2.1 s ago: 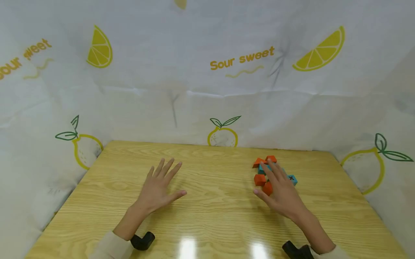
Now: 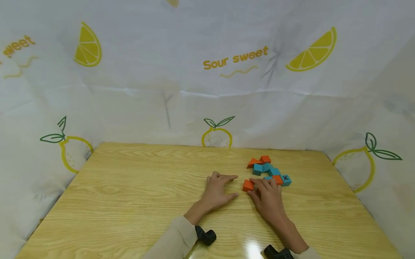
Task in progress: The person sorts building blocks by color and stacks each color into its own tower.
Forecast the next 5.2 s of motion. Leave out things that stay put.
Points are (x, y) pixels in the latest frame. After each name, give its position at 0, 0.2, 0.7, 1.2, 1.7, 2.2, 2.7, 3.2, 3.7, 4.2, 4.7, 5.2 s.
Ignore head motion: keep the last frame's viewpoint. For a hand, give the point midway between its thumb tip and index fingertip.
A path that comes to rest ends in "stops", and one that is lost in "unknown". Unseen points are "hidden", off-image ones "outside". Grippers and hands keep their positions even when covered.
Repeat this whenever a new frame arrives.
orange cube: (248, 186) (247, 186) (244, 187) (237, 188) (228, 188) (219, 186) (205, 185) (190, 184) (183, 182) stops
left hand: (244, 186) (246, 186) (246, 187) (239, 188) (231, 188) (222, 188) (207, 186) (191, 185) (185, 183) stops
right hand: (254, 187) (253, 188) (249, 188) (242, 190) (233, 190) (225, 188) (210, 186) (196, 185) (190, 183) stops

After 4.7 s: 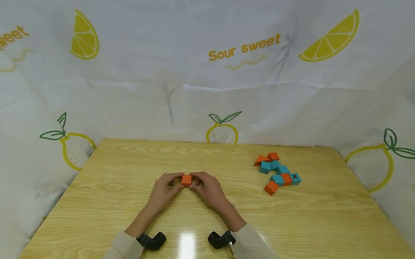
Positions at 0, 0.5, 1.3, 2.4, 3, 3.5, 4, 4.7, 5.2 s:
right hand: (194, 181) (194, 181) (194, 182) (238, 181) (267, 188) (287, 191) (286, 190) (279, 189) (280, 190)

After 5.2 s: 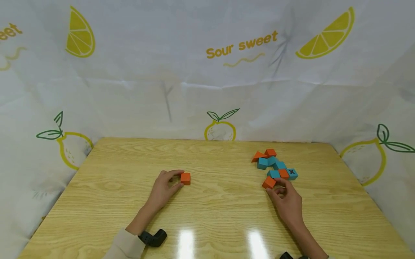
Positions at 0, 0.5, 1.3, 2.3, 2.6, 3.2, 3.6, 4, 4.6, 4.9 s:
orange cube: (269, 183) (268, 183) (266, 181) (244, 176) (236, 175) (223, 175) (215, 175) (209, 175) (201, 176) (199, 175)
right hand: (277, 185) (276, 185) (274, 183) (253, 178) (243, 177) (230, 177) (221, 177) (215, 176) (208, 177) (204, 176)

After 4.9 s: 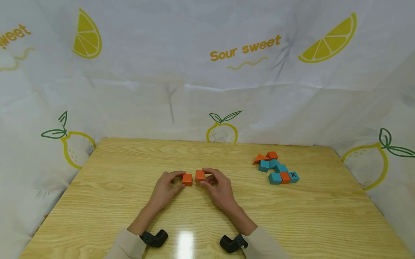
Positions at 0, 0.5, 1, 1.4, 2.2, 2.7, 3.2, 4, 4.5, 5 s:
right hand: (206, 177) (204, 179) (203, 180) (202, 180) (202, 180) (202, 179) (208, 174) (230, 177) (251, 182) (271, 184)

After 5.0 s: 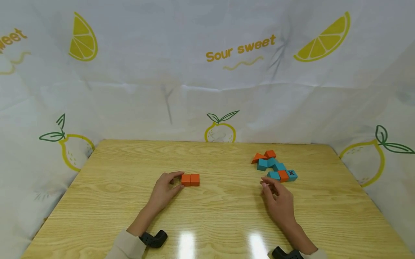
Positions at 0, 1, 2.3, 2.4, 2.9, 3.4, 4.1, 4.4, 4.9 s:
orange cube: (283, 176) (283, 176) (283, 176) (283, 177) (281, 178) (278, 178) (280, 175) (279, 174) (270, 174)
right hand: (269, 183) (286, 176) (286, 178) (286, 178) (285, 179) (284, 179) (286, 176) (286, 176) (277, 175)

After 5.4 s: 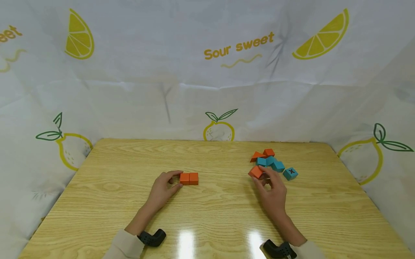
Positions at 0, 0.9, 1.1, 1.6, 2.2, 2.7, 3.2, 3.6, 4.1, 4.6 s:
orange cube: (255, 173) (232, 172) (227, 173) (219, 173) (211, 173) (205, 174) (195, 176) (191, 176) stops
right hand: (262, 174) (237, 174) (233, 174) (224, 173) (215, 174) (208, 176) (198, 177) (196, 176) stops

